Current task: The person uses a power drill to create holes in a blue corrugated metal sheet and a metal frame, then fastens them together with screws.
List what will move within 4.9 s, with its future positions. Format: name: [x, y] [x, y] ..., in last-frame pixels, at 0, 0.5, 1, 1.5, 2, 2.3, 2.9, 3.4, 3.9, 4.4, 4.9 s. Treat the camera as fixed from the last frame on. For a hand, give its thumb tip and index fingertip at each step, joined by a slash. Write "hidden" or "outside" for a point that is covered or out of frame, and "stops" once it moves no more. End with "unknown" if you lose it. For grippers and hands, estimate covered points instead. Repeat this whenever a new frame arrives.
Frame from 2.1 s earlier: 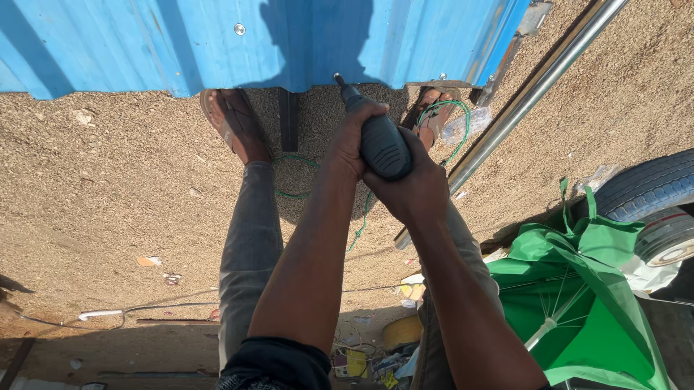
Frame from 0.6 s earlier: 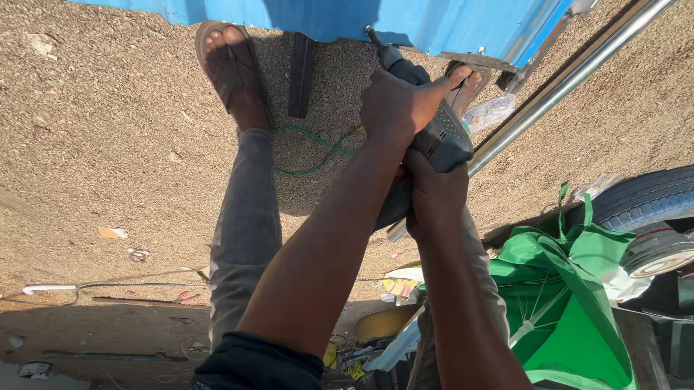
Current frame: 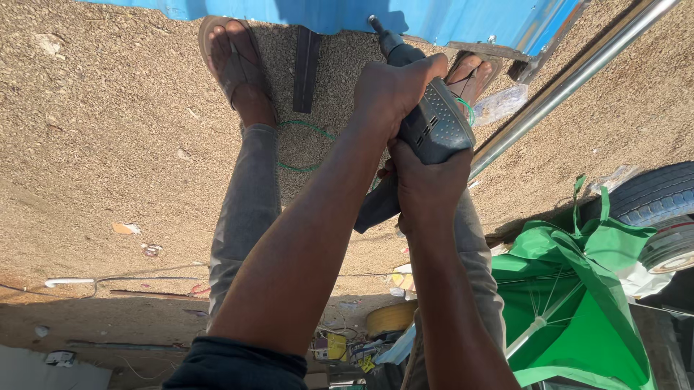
gray corded power drill: [430, 114] [432, 114] [386, 102] [435, 127] [428, 101] [431, 101] [477, 57] [429, 79] [446, 85] [447, 76] [440, 60]
left hand: [442, 68]/[429, 85] [441, 63]/[433, 80] [371, 67]/[400, 68] [421, 72]/[415, 82] [409, 63]/[421, 70] [412, 58]/[421, 68] [441, 6]/[450, 22] [415, 23]/[431, 42] [439, 38]/[431, 70] [428, 26]/[437, 48] [392, 45]/[431, 50]
right hand: [395, 137]/[435, 127] [395, 142]/[438, 128] [388, 169]/[428, 106] [408, 171]/[466, 122] [404, 150]/[455, 100] [404, 145]/[457, 96] [454, 117]/[490, 55] [400, 113]/[441, 76] [413, 112]/[454, 95] [411, 114]/[460, 83] [456, 117]/[458, 27]

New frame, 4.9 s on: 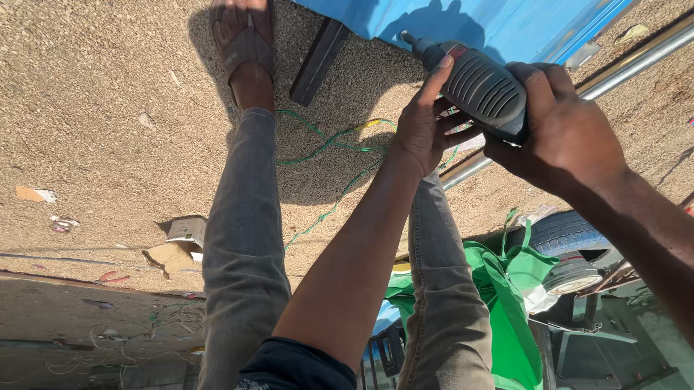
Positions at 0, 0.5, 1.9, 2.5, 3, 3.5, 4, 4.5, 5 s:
gray corded power drill: [478, 89] [483, 118] [482, 97] [490, 109] [465, 122] [459, 119] [463, 115] [490, 65] [442, 112]
left hand: [441, 65]/[457, 76] [483, 77]/[472, 83] [466, 56]/[466, 68] [482, 70]/[473, 80] [468, 85]/[446, 89] [461, 83]/[451, 87] [458, 75]/[456, 86] [450, 59]/[450, 85] [416, 122]/[416, 126]
right hand: [485, 143]/[510, 67] [457, 149]/[491, 126] [456, 134]/[498, 96] [462, 150]/[511, 111] [442, 162]/[491, 129] [436, 158]/[484, 124] [439, 152]/[491, 112] [476, 114]/[522, 47] [419, 157]/[474, 112]

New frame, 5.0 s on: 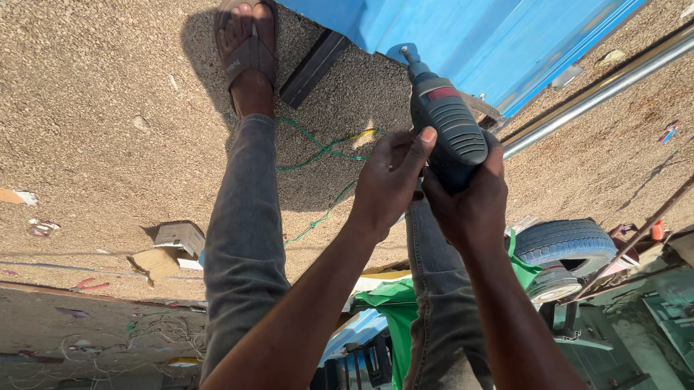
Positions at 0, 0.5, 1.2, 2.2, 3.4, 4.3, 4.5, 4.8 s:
gray corded power drill: [447, 125] [471, 115] [466, 134] [463, 114] [483, 122] [465, 120] [453, 122] [453, 122]
left hand: [425, 134]/[420, 137] [465, 160]/[438, 120] [462, 170]/[433, 129] [458, 151]/[427, 113] [462, 153]/[430, 122] [454, 147]/[427, 125] [453, 145]/[428, 136] [457, 151]/[425, 135]
right hand: [424, 167]/[477, 126] [451, 153]/[492, 121] [448, 171]/[481, 151] [442, 147]/[483, 121] [468, 158]/[507, 136] [454, 149]/[487, 124] [434, 165]/[477, 126] [430, 165]/[476, 125]

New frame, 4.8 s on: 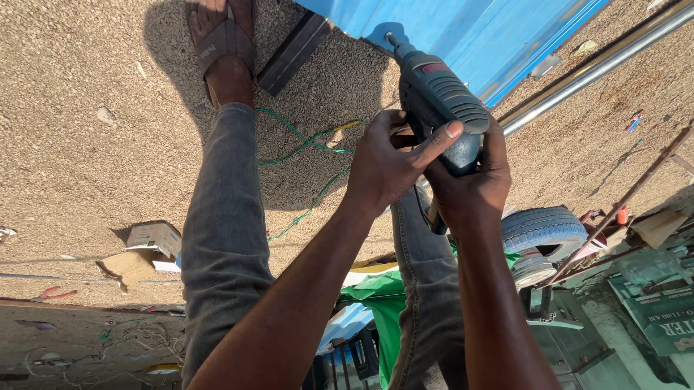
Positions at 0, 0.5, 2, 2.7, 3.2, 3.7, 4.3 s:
gray corded power drill: [444, 106] [453, 95] [515, 203] [277, 321] [236, 288] [248, 270] [248, 264]
left hand: [450, 134]/[414, 121] [509, 121]/[447, 62] [277, 123]/[262, 109] [200, 334]/[198, 328] [177, 243]/[176, 241] [160, 230]/[161, 226] [169, 227]/[177, 223]
right hand: [420, 152]/[466, 110] [423, 141]/[456, 109] [491, 249]/[541, 203] [305, 362]/[309, 321] [251, 313]/[238, 280] [256, 295]/[251, 264] [255, 290]/[253, 256]

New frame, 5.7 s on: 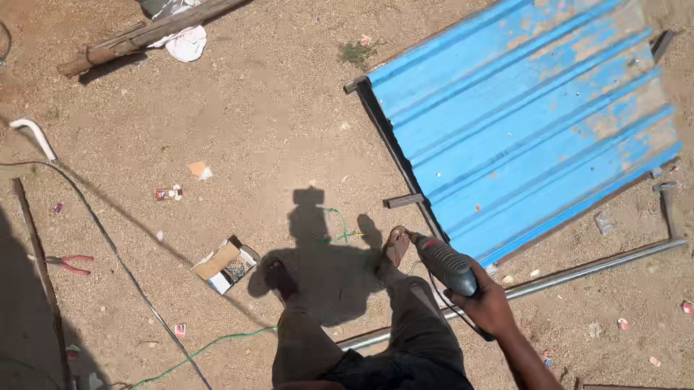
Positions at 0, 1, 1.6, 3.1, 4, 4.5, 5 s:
gray corded power drill: [445, 264] [514, 324] [443, 257] [479, 263] [442, 205] [431, 197] [440, 177]
small silver screw: hidden hidden hidden [427, 168] [448, 174] [435, 169] [445, 151]
left hand: [342, 349]/[343, 339] [414, 304]/[417, 308] [371, 166]/[372, 168] [438, 156]/[433, 174] [385, 164]/[386, 165] [394, 142]/[396, 145] [387, 153]/[386, 158]
right hand: [448, 297]/[462, 260] [507, 352]/[536, 327] [415, 302]/[473, 276] [446, 297]/[504, 276] [432, 206]/[448, 212] [422, 198]/[436, 205] [430, 178]/[447, 181]

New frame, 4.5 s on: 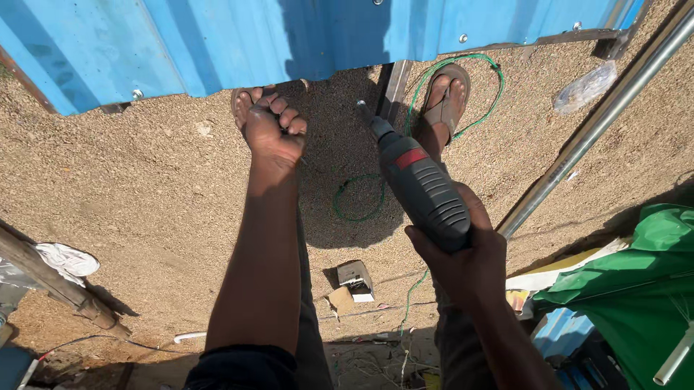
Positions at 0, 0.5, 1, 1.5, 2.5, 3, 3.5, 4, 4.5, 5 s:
gray corded power drill: [424, 187] [390, 159] [311, 155] [309, 157] [294, 146] stops
small silver screw: [360, 103] [322, 72] [252, 77] [248, 78] [249, 68] [252, 65] [252, 62] [252, 60] [255, 63] [255, 69]
left hand: [259, 93]/[266, 95] [279, 137]/[289, 135] [289, 173]/[302, 168] [285, 153]/[312, 182] [286, 114]/[306, 131] [286, 111]/[304, 135] [283, 109]/[302, 130] [284, 111]/[302, 134] [281, 112]/[302, 124] [281, 100]/[300, 107]
right hand: [411, 234]/[450, 185] [378, 206]/[414, 151] [310, 199]/[334, 138] [309, 211]/[318, 138] [279, 190]/[283, 115] [280, 188]/[285, 114] [277, 183]/[282, 115] [279, 183]/[282, 115] [283, 182]/[277, 116] [285, 177]/[279, 102]

